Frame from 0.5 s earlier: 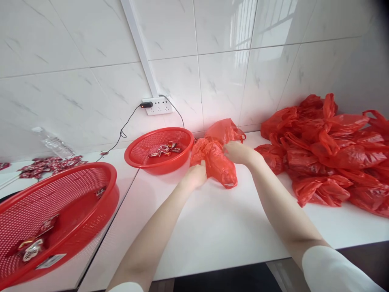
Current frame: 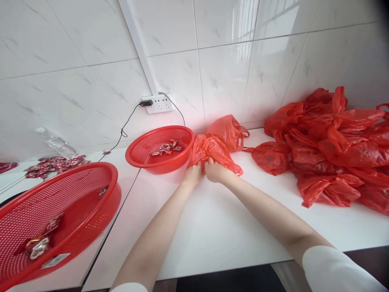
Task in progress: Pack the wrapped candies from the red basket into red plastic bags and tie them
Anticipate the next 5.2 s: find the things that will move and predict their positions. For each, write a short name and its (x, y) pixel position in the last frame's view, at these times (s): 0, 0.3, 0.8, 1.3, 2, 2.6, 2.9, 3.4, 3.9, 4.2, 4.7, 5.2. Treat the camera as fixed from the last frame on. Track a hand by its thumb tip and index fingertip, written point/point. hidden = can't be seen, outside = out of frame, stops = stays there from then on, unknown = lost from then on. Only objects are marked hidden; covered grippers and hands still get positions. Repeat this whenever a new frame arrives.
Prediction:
red plastic colander basket: (160, 148) (160, 148) (160, 148) (160, 148) (160, 148) (162, 148) (167, 143) (190, 136) stops
red plastic bag: (213, 153) (215, 146) (210, 179) (202, 181) (198, 182) (198, 183) (199, 181) (201, 185) stops
left hand: (204, 170)/(200, 167) (200, 165)/(196, 170) (195, 173)/(195, 180) (191, 191)/(191, 178) (183, 192)/(189, 176) (170, 161)/(182, 167) (174, 168)/(180, 163) (186, 176)/(190, 172) (188, 175)/(192, 173) (189, 169)/(191, 169) (189, 175)/(190, 173) (188, 175)/(190, 173)
right hand: (206, 174)/(207, 168) (225, 153)/(224, 150) (222, 164)/(219, 161) (222, 171)/(216, 167) (218, 185)/(203, 167) (200, 169)/(205, 170) (201, 164)/(206, 166) (202, 164)/(202, 153) (201, 168)/(201, 158) (202, 168)/(201, 161) (202, 168)/(201, 161) (203, 158)/(199, 156)

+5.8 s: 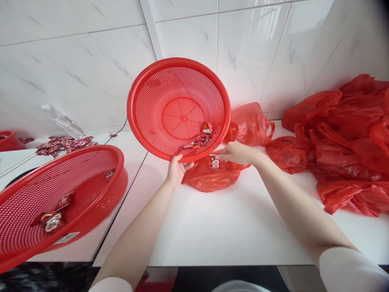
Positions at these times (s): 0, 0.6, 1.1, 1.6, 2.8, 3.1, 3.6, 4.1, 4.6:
red plastic colander basket: (179, 110) (199, 109) (190, 109) (195, 98) (185, 113) (179, 108) (160, 100) (214, 111) (207, 116)
gold and red wrapped candies: (207, 130) (207, 130) (207, 130) hidden (227, 132) (224, 140) (209, 162) stops
left hand: (182, 155)/(185, 153) (167, 147)/(189, 148) (183, 151)/(193, 152) (194, 160)/(192, 153) (187, 159)/(187, 155) (184, 157)/(183, 153) (178, 155)/(174, 150) (195, 162)/(194, 156) (191, 161)/(191, 156)
right hand: (216, 159)/(228, 165) (227, 134)/(223, 138) (223, 138)/(223, 142) (214, 155)/(211, 134) (222, 130)/(223, 130) (221, 127)/(224, 137) (218, 145)/(220, 146) (205, 167)/(202, 151) (216, 143)/(213, 141)

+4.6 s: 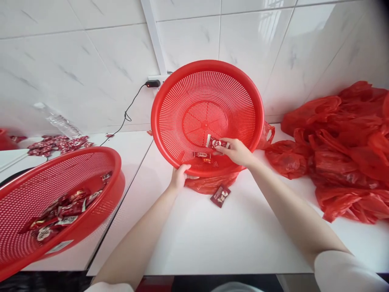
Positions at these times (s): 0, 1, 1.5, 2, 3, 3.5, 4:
red plastic colander basket: (207, 119) (174, 110) (179, 108) (210, 114) (171, 110) (194, 94) (231, 66)
red plastic colander basket: (58, 207) (58, 207) (58, 207) (58, 207) (58, 207) (58, 207) (45, 208)
long red and white candy packet: (217, 144) (212, 171) (212, 170) hidden hidden hidden hidden
square dark red candy packet: (221, 195) (216, 190) (228, 170) stops
small red wrapped candies: (202, 155) (202, 155) (202, 155) (203, 161) (214, 167) hidden hidden
left hand: (191, 165)/(191, 160) (179, 159)/(177, 155) (181, 160)/(179, 154) (194, 165)/(194, 159) (176, 158)/(175, 155) (151, 153)/(150, 147) (144, 156)/(137, 157)
right hand: (216, 147)/(213, 146) (223, 194)/(221, 192) (220, 158)/(222, 155) (204, 177)/(197, 159) (209, 156)/(212, 158) (232, 125)/(229, 129) (255, 112)/(253, 118)

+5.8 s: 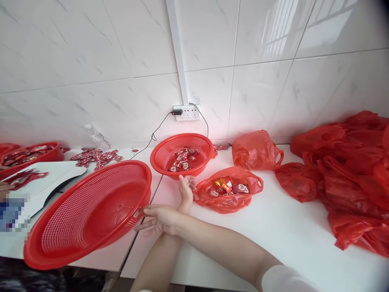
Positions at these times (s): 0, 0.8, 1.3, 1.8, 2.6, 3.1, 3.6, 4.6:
red plastic bag: (227, 191) (227, 188) (243, 169) (234, 189) (230, 183) (231, 180) (229, 173) (243, 177)
left hand: (179, 176)/(194, 179) (200, 193)/(199, 197) (218, 154)/(208, 130) (250, 174)/(247, 179) (234, 158)/(243, 174) (233, 156)/(244, 166) (229, 173)/(233, 175) (217, 160)/(223, 159)
right hand: (144, 213)/(140, 213) (259, 177)/(254, 171) (277, 150)/(276, 127) (246, 176)/(231, 163) (242, 168)/(233, 152) (247, 169)/(244, 152) (241, 164)/(244, 167) (249, 152)/(250, 152)

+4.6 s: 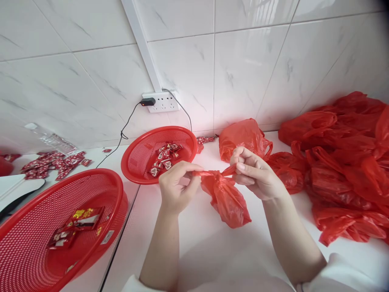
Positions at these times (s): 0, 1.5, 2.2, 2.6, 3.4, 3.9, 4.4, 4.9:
red plastic bag: (228, 199) (216, 205) outside (376, 170) hidden hidden hidden hidden
red plastic bag: hidden hidden hidden hidden hidden (259, 149) (243, 163) (188, 149)
red bag stuffed with spare bags: (244, 140) (244, 140) (244, 140) (244, 140) (230, 152) (238, 160) (256, 133) (242, 150)
left hand: (196, 174)/(203, 172) (189, 177)/(190, 168) (193, 177)/(192, 169) (193, 176)/(193, 170) (212, 181)/(211, 164) (219, 187)/(218, 183) (226, 177)/(220, 150) (176, 150)/(176, 144)
right hand: (235, 164)/(236, 161) (223, 216)/(217, 219) outside (356, 144)/(361, 136) (232, 155)/(232, 155) (269, 138)/(259, 134) (242, 173)/(235, 163) (235, 167)/(234, 160)

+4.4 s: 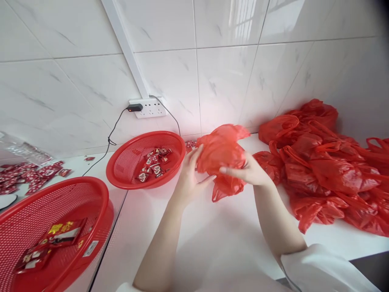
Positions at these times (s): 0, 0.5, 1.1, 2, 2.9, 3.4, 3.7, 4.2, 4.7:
red plastic colander basket: (146, 160) (146, 160) (146, 160) (146, 160) (146, 160) (146, 160) (145, 163) (150, 159) (173, 141)
red plastic bag: (222, 160) (174, 151) (207, 173) (193, 202) (199, 206) (197, 207) (193, 201) stops
red bag stuffed with spare bags: (232, 134) (226, 151) stops
left hand: (211, 175)/(204, 151) (163, 153)/(164, 148) (169, 155)/(165, 149) unknown
right hand: (223, 169)/(217, 162) (221, 167)/(220, 160) (215, 162)/(219, 169) (213, 186)/(208, 186) (214, 209)/(197, 192) unknown

